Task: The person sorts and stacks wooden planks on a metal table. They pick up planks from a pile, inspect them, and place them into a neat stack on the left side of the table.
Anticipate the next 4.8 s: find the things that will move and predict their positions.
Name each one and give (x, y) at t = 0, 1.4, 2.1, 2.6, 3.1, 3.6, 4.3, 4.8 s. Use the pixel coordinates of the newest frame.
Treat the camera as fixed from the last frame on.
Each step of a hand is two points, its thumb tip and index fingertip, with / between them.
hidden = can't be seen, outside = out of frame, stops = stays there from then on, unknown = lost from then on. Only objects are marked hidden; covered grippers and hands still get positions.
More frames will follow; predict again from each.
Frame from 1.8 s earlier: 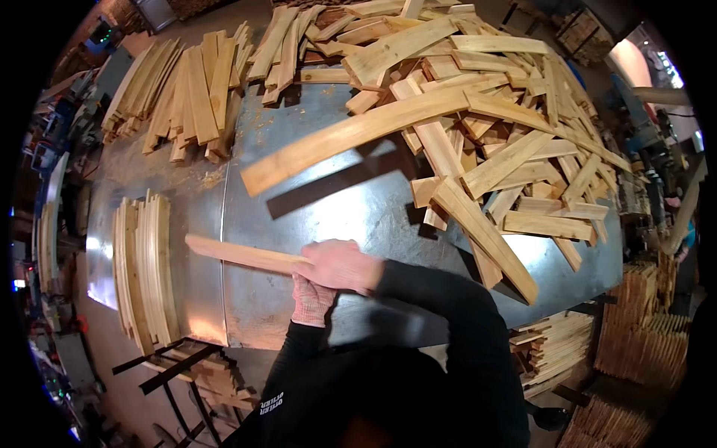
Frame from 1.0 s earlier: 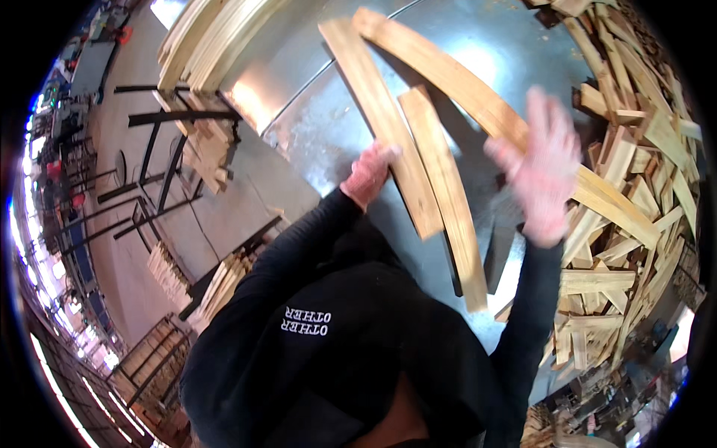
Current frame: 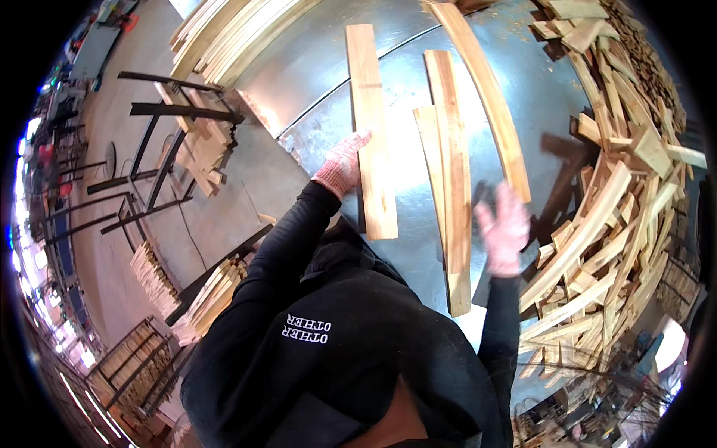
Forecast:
pale flat wooden plank: (372, 129) outside outside outside outside hidden hidden hidden
short tan wooden plank: (434, 190) (434, 190) (434, 190) (434, 190) (424, 159) (449, 167) (481, 177) (514, 144)
long golden wooden plank: (455, 168) (449, 175) (444, 135) (431, 161) (442, 124) (462, 143) (394, 73) hidden
yellowish wooden plank: (493, 95) hidden outside outside hidden hidden hidden hidden
left hand: (366, 133)/(375, 133) outside outside outside outside (429, 206)/(433, 206) (391, 145)/(385, 123) (459, 128)/(457, 152)
right hand: (476, 210)/(505, 183) (418, 246)/(462, 224) (427, 239)/(467, 219) (427, 235)/(467, 232) (427, 213)/(466, 203) (471, 164)/(451, 160) (458, 238)/(460, 234) (500, 193)/(479, 175)

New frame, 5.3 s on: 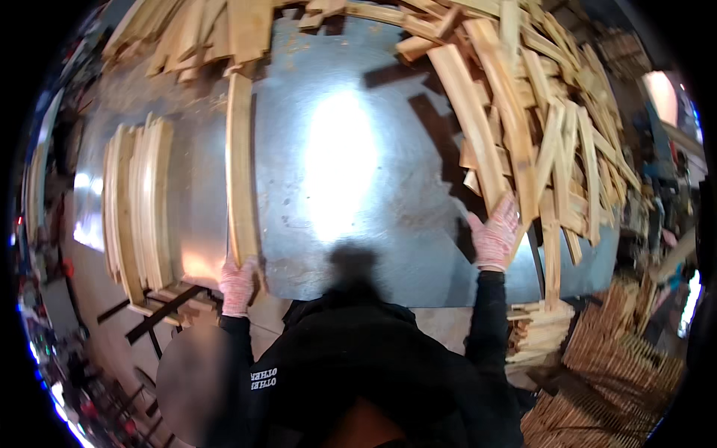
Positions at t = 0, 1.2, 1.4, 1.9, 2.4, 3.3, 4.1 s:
light tan wooden plank: (473, 125) (278, 187) (266, 190) outside hidden hidden hidden
long pale wooden plank: hidden (456, 127) (456, 127) (456, 127) (345, 165) (272, 181) (275, 167)
orange-brown wooden plank: (512, 112) (512, 112) (512, 112) (512, 112) (516, 199) (306, 294) (306, 294)
thin pale wooden plank: (546, 162) (546, 162) (550, 223) (540, 225) (587, 181) (284, 150) (288, 56)
pale knotted wooden plank: hidden hidden hidden (439, 123) (439, 123) (439, 123) (287, 144)
left hand: (254, 255)/(253, 242) (300, 241)/(316, 238) (299, 261)/(298, 249) (254, 16)/(223, 10) (316, 206)/(304, 187) (264, 191)/(301, 185) (299, 183)/(304, 178)
right hand: (477, 213)/(513, 192) (405, 217)/(449, 191) (508, 261)/(545, 257) (502, 267)/(531, 253) (491, 239)/(524, 219) (299, 160)/(332, 137) (346, 74)/(355, 65)

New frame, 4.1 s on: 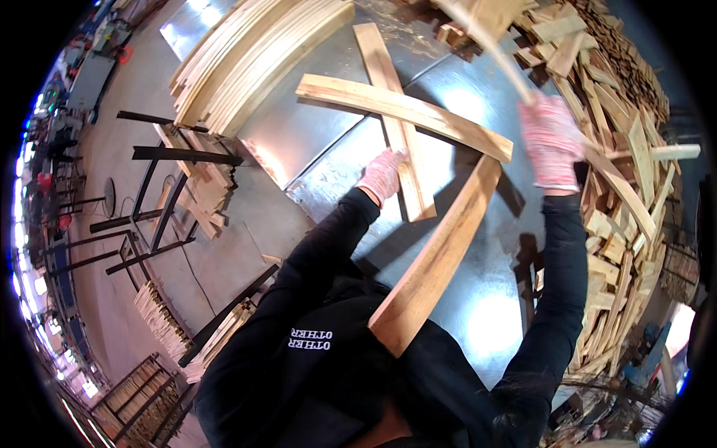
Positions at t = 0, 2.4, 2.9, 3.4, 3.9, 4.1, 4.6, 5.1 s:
long pale wooden plank: (394, 121) (370, 116) (347, 138) (347, 138) (347, 138) (347, 138) (359, 143) (362, 115)
orange-brown wooden plank: (443, 252) (386, 145) (371, 171) (371, 171) (371, 171) (371, 171) (371, 171) hidden
thin pale wooden plank: (493, 50) (683, 240) (683, 240) (683, 240) hidden hidden hidden hidden
pale knotted wooden plank: (406, 109) (381, 132) (369, 157) (369, 157) (369, 157) (369, 157) (369, 157) hidden
pinkish knotted wooden plank: (622, 188) (616, 176) (496, 223) (501, 224) (478, 209) (462, 208) (386, 185) (375, 142)
wide pale wooden plank: hidden (637, 153) (634, 159) (533, 209) (507, 191) (469, 199) (407, 177) (391, 155)
left hand: (404, 150)/(408, 149) (328, 209)/(322, 163) (469, 216)/(486, 250) (488, 231)/(500, 254) (471, 281)/(477, 251) (459, 267)/(441, 226) (331, 192)/(320, 175) (349, 219)/(342, 170)
right hand: (524, 103)/(533, 103) (624, 204)/(649, 189) (628, 176)/(648, 156) (556, 224)/(571, 210) (580, 243)/(597, 232) (448, 223)/(478, 204) (371, 202)/(406, 189) (516, 290)/(546, 279)

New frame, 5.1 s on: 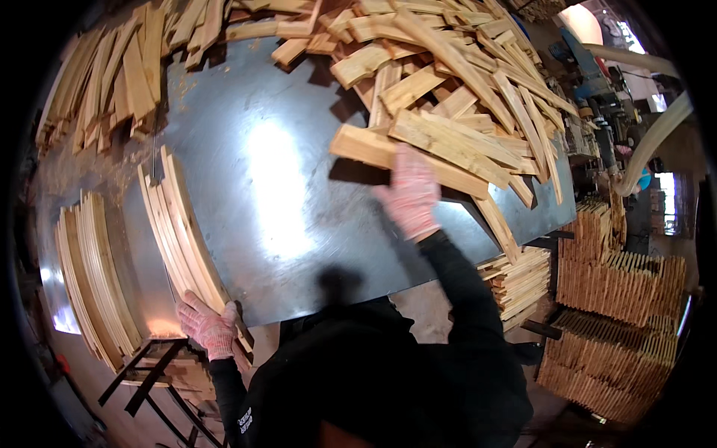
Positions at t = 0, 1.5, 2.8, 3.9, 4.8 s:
long pale wooden plank: (160, 246) hidden (167, 268) stops
wide tan wooden plank: (409, 162) (96, 90) hidden hidden hidden
light wooden plank: (450, 148) (316, 169) (258, 228) (247, 234) (211, 246)
left hand: (227, 305)/(184, 291) (103, 98)/(94, 107) (280, 246)/(256, 243) (273, 246)/(241, 241) (88, 294)/(78, 290)
right hand: (369, 192)/(378, 153) (330, 158)/(328, 153) (334, 201)/(308, 172) (228, 213)/(257, 197) (330, 108)/(382, 78)

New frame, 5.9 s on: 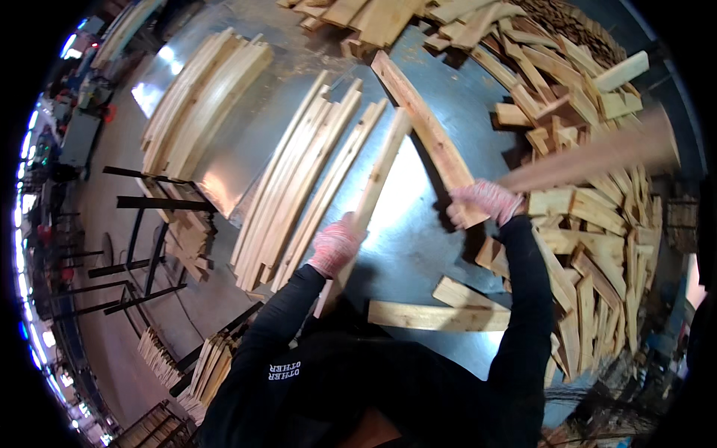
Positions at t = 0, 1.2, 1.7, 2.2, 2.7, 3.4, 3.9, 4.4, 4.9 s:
reddish wooden plank: (431, 137) (356, 218) (359, 191) (344, 189) hidden hidden hidden hidden hidden
broad brown wooden plank: hidden hidden hidden hidden hidden hidden hidden (513, 277) (413, 218)
reddish-brown wooden plank: hidden hidden hidden hidden hidden hidden hidden (541, 247) (504, 223)
left hand: (363, 231)/(347, 218) (322, 233)/(305, 194) (335, 269)/(336, 233) (320, 258)/(318, 226) (395, 267)/(403, 252) (383, 266)/(365, 227) (292, 198)/(271, 173) (379, 267)/(381, 231) (428, 263)/(421, 248)
right hand: (450, 193)/(449, 199) (350, 293)/(362, 274) (471, 257)/(483, 214) (553, 235)/(576, 190) (491, 129)/(475, 140) (422, 223)/(435, 217) (347, 201)/(358, 196) (504, 299)/(535, 266) (526, 260)/(544, 227)

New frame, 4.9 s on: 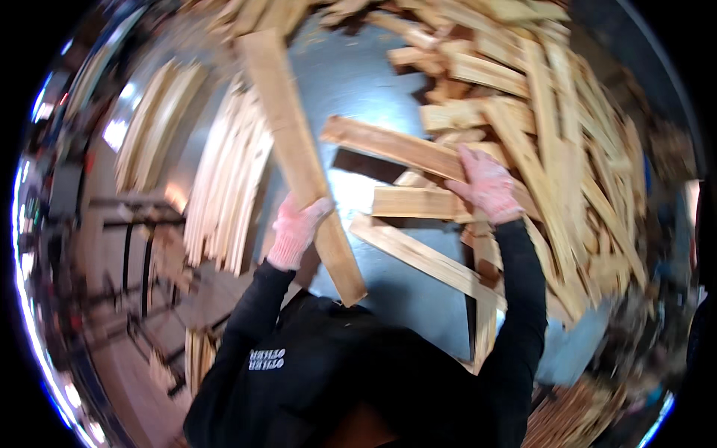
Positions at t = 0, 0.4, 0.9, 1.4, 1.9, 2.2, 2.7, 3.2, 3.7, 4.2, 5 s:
broad brown wooden plank: (300, 162) (311, 137) (305, 186) (278, 155) (269, 186) (269, 186) (269, 186) (269, 186) (269, 186) hidden hidden
reddish-brown wooden plank: (414, 151) (316, 174) (289, 170) (267, 153) (261, 183) (261, 183) (261, 183) (261, 183) (261, 183) hidden hidden
reddish-tan knotted plank: hidden hidden (405, 108) (429, 153) (381, 151) (339, 182) (322, 183) (353, 198) (353, 185) (354, 190) (290, 179)
left hand: (327, 201)/(323, 191) (331, 182)/(341, 181) (301, 196)/(293, 187) (273, 198)/(258, 169) (344, 200)/(357, 195) (328, 191)/(351, 193) (305, 187)/(340, 190) (326, 192)/(338, 191) (324, 234)/(315, 227) (287, 49)/(282, 43) (201, 146)/(186, 147)
right hand: (450, 183)/(462, 144) (356, 204)/(362, 182) (441, 138)/(461, 85) (407, 168)/(381, 117) (376, 121)/(375, 110) (350, 126)/(371, 120) (350, 143)/(359, 152) (335, 205)/(345, 187) (327, 212)/(357, 195) (335, 224)/(350, 209) (269, 229)/(298, 203)

